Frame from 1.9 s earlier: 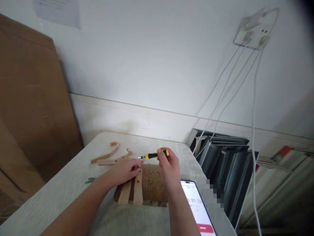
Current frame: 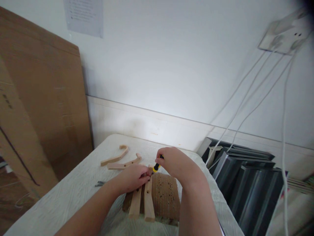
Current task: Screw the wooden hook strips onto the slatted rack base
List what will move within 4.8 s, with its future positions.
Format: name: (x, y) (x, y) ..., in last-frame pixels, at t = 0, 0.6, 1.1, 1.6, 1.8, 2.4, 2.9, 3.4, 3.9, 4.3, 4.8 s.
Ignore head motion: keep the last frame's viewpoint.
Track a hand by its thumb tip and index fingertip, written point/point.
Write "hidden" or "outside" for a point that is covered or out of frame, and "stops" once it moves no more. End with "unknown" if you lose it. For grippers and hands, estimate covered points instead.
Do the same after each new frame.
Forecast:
left hand: (148, 177)/(147, 181) (151, 169)/(151, 173) (153, 174)/(150, 175) (154, 171)/(147, 176) (154, 172)/(150, 172) (153, 169)/(150, 172) (154, 170)/(149, 175) (155, 170)/(150, 175) (155, 171)/(151, 176) (154, 171)/(149, 177) (154, 172)/(148, 177)
right hand: (158, 160)/(157, 162) (156, 159)/(157, 161) (155, 160)/(154, 162) (158, 158)/(152, 154) (157, 157)/(152, 156) (157, 156)/(151, 155) (156, 157)/(153, 159) (155, 157)/(155, 160) (155, 157)/(157, 160) (154, 158)/(157, 160) (153, 161)/(150, 157)

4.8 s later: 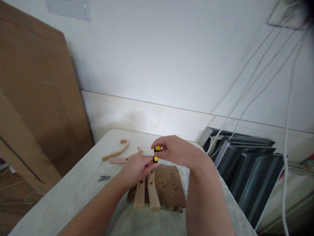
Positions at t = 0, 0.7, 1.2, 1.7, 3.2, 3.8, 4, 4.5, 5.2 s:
yellow and black screwdriver: (156, 155) (160, 153) (164, 157) (167, 156) (163, 166) (165, 166) (166, 165) (164, 167) (163, 161)
left hand: (157, 164)/(151, 169) (156, 164)/(153, 170) (152, 168)/(150, 173) (155, 172)/(150, 178) (150, 169)/(147, 178) (152, 169)/(147, 178) (153, 167)/(150, 175) (154, 169)/(151, 177) (153, 172)/(152, 177)
right hand: (155, 153)/(151, 149) (155, 158)/(154, 143) (160, 158)/(159, 159) (161, 158)/(160, 157) (159, 178)/(159, 169) (162, 178)/(158, 169) (163, 176)/(160, 168) (160, 179)/(160, 173) (157, 167)/(158, 166)

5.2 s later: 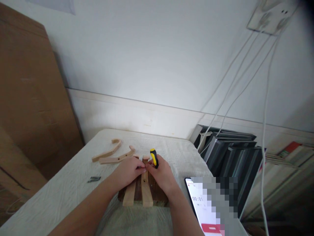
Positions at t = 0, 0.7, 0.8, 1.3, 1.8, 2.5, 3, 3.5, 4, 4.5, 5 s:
yellow and black screwdriver: (155, 159) (153, 159) (154, 159) (154, 160) (154, 161) (160, 159) (154, 157) (153, 155) (151, 154) (152, 157) (151, 153)
left hand: (145, 170)/(144, 175) (144, 169)/(142, 175) (144, 169)/(142, 174) (144, 169)/(141, 175) (140, 169)/(141, 175) (142, 166)/(146, 171) (143, 169)/(140, 175) (149, 166)/(146, 171) (148, 164)/(146, 165) stops
right hand: (149, 166)/(149, 164) (148, 165)/(149, 165) (148, 165)/(149, 165) (148, 167)/(148, 165) (148, 167)/(148, 165) (157, 156)/(154, 160) (151, 158)/(149, 157) (150, 158)/(148, 156) (149, 159)/(149, 157) (148, 160)/(151, 158) (149, 159)/(150, 154)

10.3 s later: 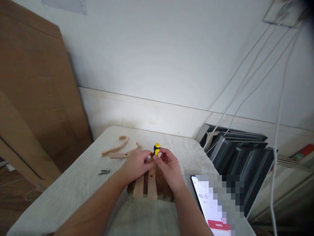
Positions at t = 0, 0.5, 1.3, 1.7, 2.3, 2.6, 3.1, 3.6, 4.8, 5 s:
yellow and black screwdriver: (156, 151) (156, 153) (155, 151) (157, 151) (156, 151) (159, 152) (159, 153) (158, 149) (166, 176) (166, 176)
left hand: (154, 160)/(152, 162) (153, 162)/(153, 163) (153, 161)/(151, 164) (153, 161)/(151, 164) (153, 161)/(151, 165) (154, 163)/(154, 164) (155, 162)/(154, 162) (152, 159)/(151, 161) (144, 173)/(147, 173) (144, 174)/(147, 172)
right hand: (155, 156)/(156, 151) (154, 157)/(155, 153) (155, 157)/(155, 151) (155, 157)/(157, 154) (157, 156)/(159, 147) (161, 156)/(159, 143) (158, 149)/(158, 146) (160, 147)/(161, 142) (169, 155)/(165, 158) (169, 155)/(165, 158)

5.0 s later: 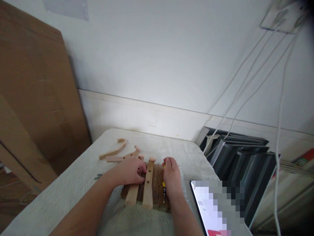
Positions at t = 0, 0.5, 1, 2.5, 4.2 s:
left hand: (141, 179)/(145, 177) (141, 178)/(144, 176) (142, 179)/(145, 176) (143, 167)/(155, 166) (150, 181)/(152, 182)

